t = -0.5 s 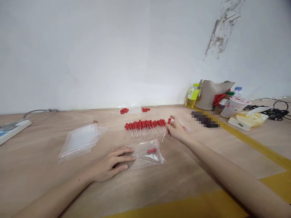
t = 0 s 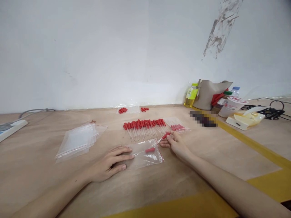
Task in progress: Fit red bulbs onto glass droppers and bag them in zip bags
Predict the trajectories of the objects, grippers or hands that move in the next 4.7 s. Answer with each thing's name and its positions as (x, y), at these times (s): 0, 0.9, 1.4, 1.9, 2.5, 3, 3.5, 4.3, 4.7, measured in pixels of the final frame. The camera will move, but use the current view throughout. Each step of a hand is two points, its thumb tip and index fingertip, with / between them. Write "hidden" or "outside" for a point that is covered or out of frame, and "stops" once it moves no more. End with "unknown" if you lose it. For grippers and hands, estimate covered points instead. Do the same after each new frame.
glass dropper with red bulb: (161, 139) (146, 149) stops
glass dropper with red bulb: hidden hidden hidden (173, 131) (158, 149) (148, 156) stops
glass dropper with red bulb: hidden hidden hidden hidden hidden hidden hidden (171, 143) (160, 148)
right hand: (164, 135)/(167, 133) (159, 132)/(160, 130) (151, 129)/(150, 126) (170, 129)/(175, 121) (161, 147)/(158, 144) (162, 132)/(161, 131) (157, 128)/(157, 121) (170, 139)/(175, 134) (167, 146)/(167, 144)

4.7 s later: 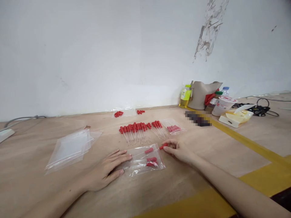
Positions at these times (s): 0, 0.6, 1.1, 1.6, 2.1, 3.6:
clear zip bag: (144, 159) (145, 160) (143, 159) (144, 158) (145, 158) (170, 118)
glass dropper with red bulb: (157, 150) (144, 155) (144, 155) (144, 155) (144, 155) hidden
glass dropper with red bulb: hidden hidden hidden (171, 139) (156, 152) hidden
right hand: (164, 148)/(163, 145) (161, 139)/(161, 139) (150, 130)/(149, 128) (172, 135)/(177, 129) (160, 151)/(163, 149) (185, 118)/(189, 121)

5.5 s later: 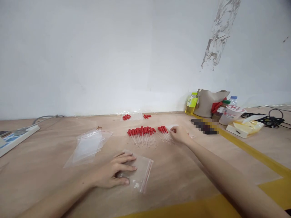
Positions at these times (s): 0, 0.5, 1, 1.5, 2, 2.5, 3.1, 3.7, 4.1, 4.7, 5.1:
clear zip bag: (135, 171) (152, 163) (151, 163) (150, 163) (151, 162) (151, 162) (151, 162) (152, 162) (152, 160) stops
glass dropper with red bulb: (168, 134) (167, 132) (169, 137) (172, 144) (173, 146) (173, 147) (172, 147) (174, 144) (165, 149) (161, 153) (159, 154)
left hand: (128, 185)/(137, 170) (148, 170)/(153, 163) (143, 175)/(150, 165) (142, 176)/(148, 164) (142, 175)/(148, 164) (141, 175)/(148, 164) (142, 174)/(148, 164) (141, 175)/(148, 165) (141, 174)/(148, 160) (140, 175)/(149, 168) (141, 177)/(151, 168)
right hand: (172, 131)/(170, 132) (163, 129)/(165, 128) unknown

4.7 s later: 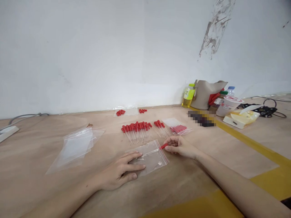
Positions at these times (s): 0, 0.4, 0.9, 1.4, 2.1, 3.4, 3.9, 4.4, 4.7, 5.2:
glass dropper with red bulb: (158, 150) (156, 151) (154, 155) (150, 157) (154, 160) (151, 163) stops
glass dropper with red bulb: hidden hidden hidden hidden hidden hidden (172, 137) (162, 152) (157, 153) (157, 155)
left hand: (135, 176)/(145, 167) (136, 177)/(147, 167) (136, 176)/(146, 164) (137, 171)/(143, 158) (132, 169)/(139, 157) (133, 170)/(141, 164) (133, 169)/(141, 164) (132, 170)/(139, 156) stops
right hand: (165, 149)/(165, 147) (163, 147)/(164, 148) (162, 155)/(159, 149) (158, 152)/(161, 151) (165, 158)/(162, 154) unknown

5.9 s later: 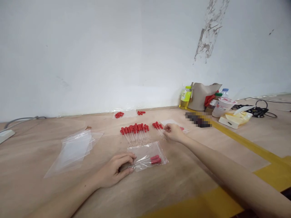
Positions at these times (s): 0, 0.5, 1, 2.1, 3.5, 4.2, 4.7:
glass dropper with red bulb: hidden (162, 128) (169, 139) (147, 155) stops
glass dropper with red bulb: hidden hidden hidden hidden (156, 146) (146, 152) (145, 150)
left hand: (132, 168)/(134, 167) (132, 169)/(137, 163) (131, 169)/(137, 162) (131, 168)/(139, 161) (131, 169)/(139, 155) (131, 170)/(139, 158) (132, 169)/(139, 161)
right hand: (164, 133)/(164, 131) (156, 127)/(158, 126) (170, 134)/(173, 128) (163, 132)/(163, 133) (162, 143)/(165, 141) (160, 149)/(153, 147) (153, 128)/(154, 126)

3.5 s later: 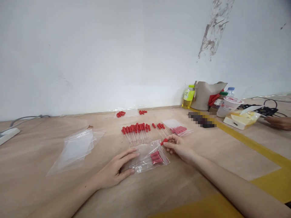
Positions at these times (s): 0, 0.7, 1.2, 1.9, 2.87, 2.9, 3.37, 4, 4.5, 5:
clear zip bag: (148, 156) (146, 155) (148, 156) (148, 155) (147, 155) (147, 155) (148, 155) (150, 154) (175, 122) (171, 125)
clear zip bag: (75, 150) (75, 150) (75, 150) (75, 150) (75, 150) (75, 150) (75, 150) (75, 150) (75, 146) (78, 142)
glass dropper with red bulb: (158, 147) (147, 153) (146, 151) (146, 151) (146, 151) (146, 151) (146, 151) hidden hidden hidden
glass dropper with red bulb: (156, 130) (156, 130) (156, 130) (168, 136) (158, 147) (158, 146) (150, 152) hidden hidden hidden
left hand: (132, 170)/(140, 156) (132, 170)/(140, 159) (133, 170)/(140, 161) (132, 170)/(141, 157) (133, 170)/(142, 160) (133, 170)/(143, 160) (133, 170)/(143, 160) (132, 169)/(141, 158) (98, 137)/(94, 133) (90, 143)/(84, 149)
right hand: (164, 143)/(167, 141) (162, 150)/(155, 148) (155, 128)/(156, 126) (170, 131)/(174, 126) (161, 146)/(165, 142) (160, 146)/(165, 143) (157, 144)/(160, 142) (156, 147)/(158, 149) (180, 123)/(183, 123) unknown

